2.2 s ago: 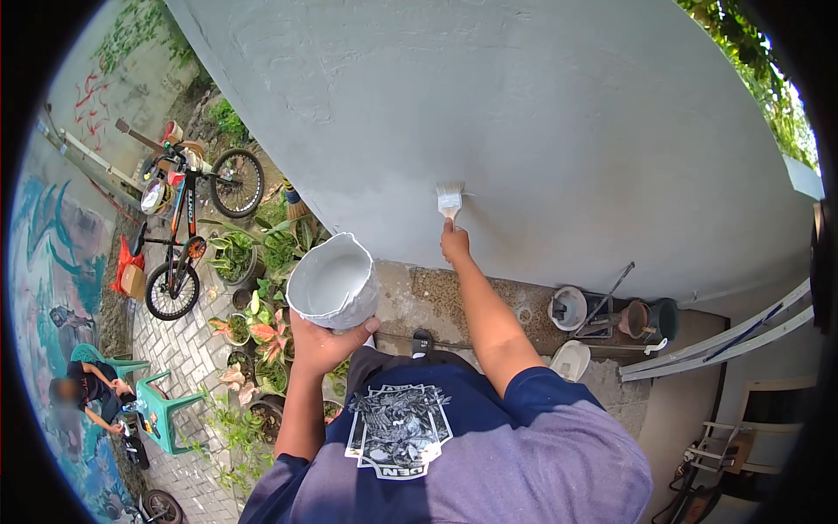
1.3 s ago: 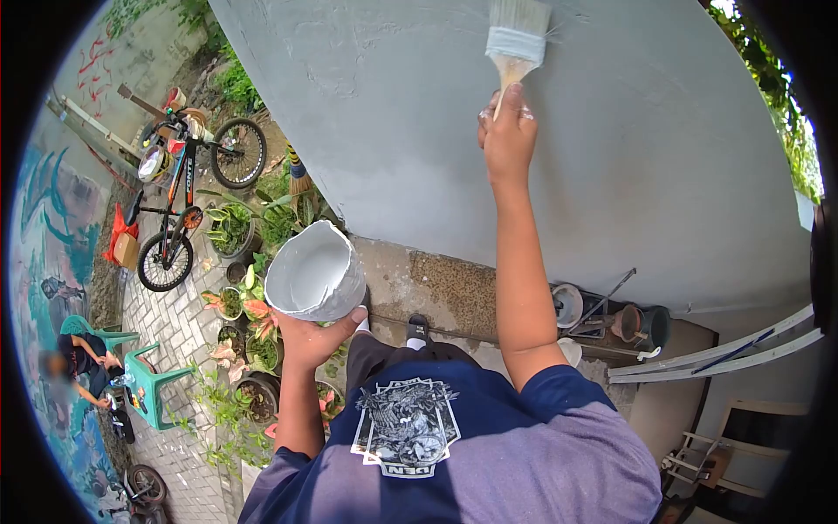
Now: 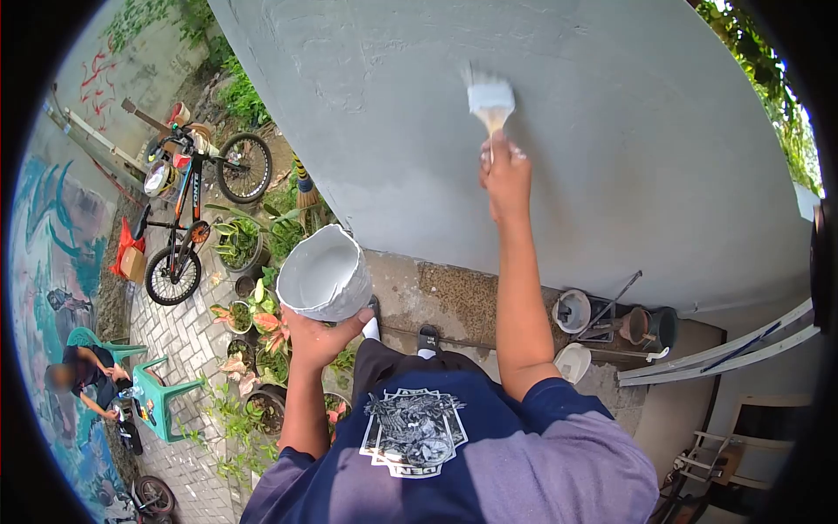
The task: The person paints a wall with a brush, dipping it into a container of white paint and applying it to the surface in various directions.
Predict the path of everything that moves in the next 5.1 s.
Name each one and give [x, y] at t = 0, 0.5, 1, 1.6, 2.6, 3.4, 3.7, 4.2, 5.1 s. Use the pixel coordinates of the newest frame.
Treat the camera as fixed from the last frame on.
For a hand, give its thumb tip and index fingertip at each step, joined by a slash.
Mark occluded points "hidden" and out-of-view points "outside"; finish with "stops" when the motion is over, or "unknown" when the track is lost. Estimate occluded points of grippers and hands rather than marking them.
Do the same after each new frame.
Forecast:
paintbrush with orange-tipped handle: [492, 110] [435, 166] [441, 206] [523, 68] [462, 186] [453, 185] [440, 250] [470, 155] [451, 223]
white paint container: [323, 275] [320, 261] [301, 271] [340, 251] [350, 272] [348, 254] [342, 264] [337, 248] [323, 277]
left hand: [367, 312]/[331, 270] [360, 294]/[329, 256] [341, 305]/[309, 268] [382, 290]/[351, 247] [391, 306]/[352, 264] [390, 288]/[351, 246] [383, 296]/[342, 254] [376, 286]/[347, 244] [368, 314]/[331, 272]
right hand: [498, 131]/[483, 152] [434, 179]/[429, 196] [442, 209]/[435, 220] [525, 90]/[504, 112] [466, 191]/[460, 208] [456, 194]/[451, 202] [443, 247]/[441, 264] [476, 169]/[469, 189] [449, 229]/[440, 246]

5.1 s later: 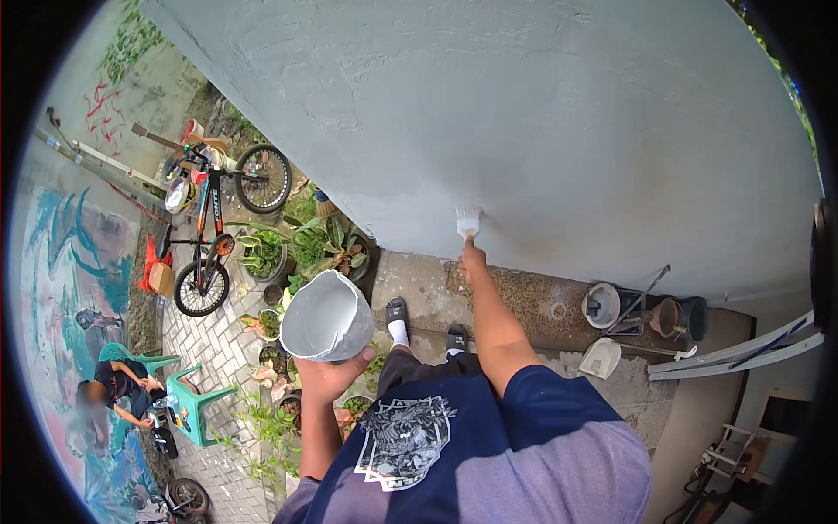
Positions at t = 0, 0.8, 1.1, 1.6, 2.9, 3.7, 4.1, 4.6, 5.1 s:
paintbrush with orange-tipped handle: [469, 229] outside [510, 173] [476, 147] [491, 126] [483, 341] [487, 314] [373, 443] [251, 477]
white paint container: [326, 317] [339, 328] [361, 337] [352, 345] [280, 302] [281, 316] [344, 345] [328, 364] [314, 363]
left hand: [371, 351]/[335, 310] [385, 368]/[347, 315] [406, 377]/[357, 317] [398, 384]/[347, 328] [300, 349]/[275, 281] [301, 365]/[283, 295] [350, 391]/[348, 320] [337, 411]/[323, 329] [328, 403]/[297, 329]
right hand: [467, 236]/[459, 254] [594, 31]/[570, 70] [508, 186]/[501, 210] [474, 163]/[464, 180] [505, 132]/[485, 153] [484, 347]/[474, 353] [496, 344]/[500, 338] outside/[456, 517] [273, 506]/[245, 506]

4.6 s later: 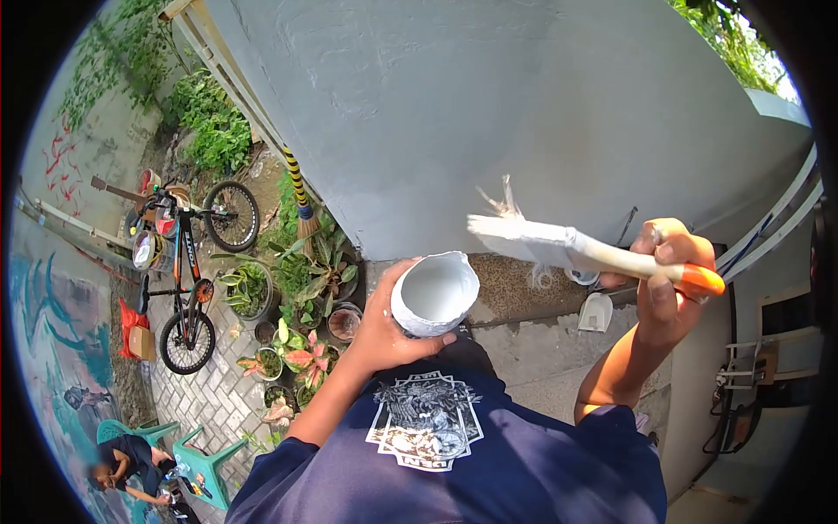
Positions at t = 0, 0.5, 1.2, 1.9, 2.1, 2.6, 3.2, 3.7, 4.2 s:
paintbrush with orange-tipped handle: [576, 249] [500, 342] [467, 320] [400, 324] [385, 302] [370, 257] [371, 220] [374, 226] [371, 229]
white paint container: [433, 295] [427, 290] [418, 294] [417, 297] [414, 291] [412, 276] [405, 256] stops
left hand: [453, 343]/[420, 261] [443, 335]/[405, 257] [435, 338]/[398, 257] [428, 344]/[400, 257] [429, 343]/[397, 250] [426, 329]/[387, 232] [419, 307]/[384, 214] stops
right hand: [650, 276]/[660, 245] [517, 392]/[523, 373] [518, 340]/[528, 307] [446, 368]/[447, 305] [426, 326]/[411, 277] [406, 261]/[368, 237] [405, 228]/[366, 199] [415, 234]/[374, 202] [409, 235]/[378, 209]

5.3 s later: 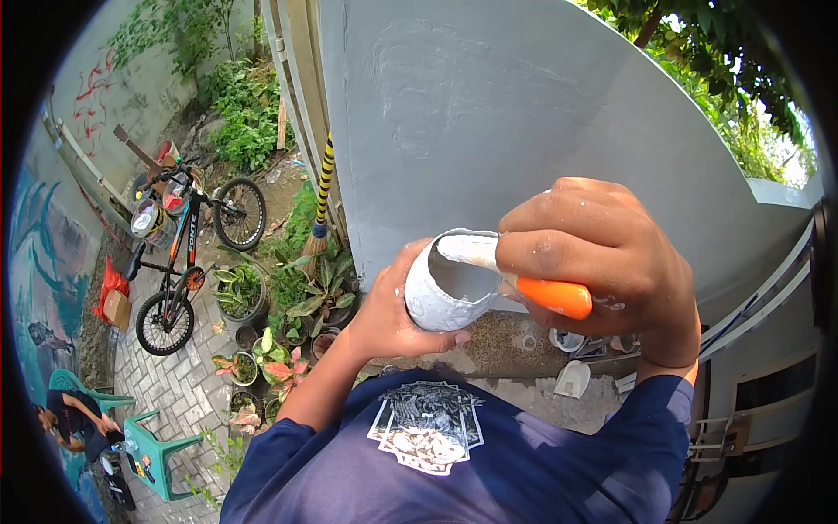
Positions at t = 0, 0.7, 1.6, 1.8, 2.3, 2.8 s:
paintbrush with orange-tipped handle: [490, 258] [500, 307] [506, 313] [512, 308] [517, 309] [551, 268]
white paint container: [452, 282] [447, 301] [450, 311] [453, 309] [456, 288] [467, 299]
left hand: [463, 337]/[447, 241] [453, 343]/[441, 255] [447, 348]/[445, 267] [449, 344]/[447, 263] [465, 336]/[441, 245] [460, 341]/[457, 250]
right hand: [517, 293]/[509, 265] [537, 347]/[535, 352] [525, 366]/[542, 351] [548, 338]/[551, 341] [553, 352]/[561, 351] [582, 314]/[599, 259]

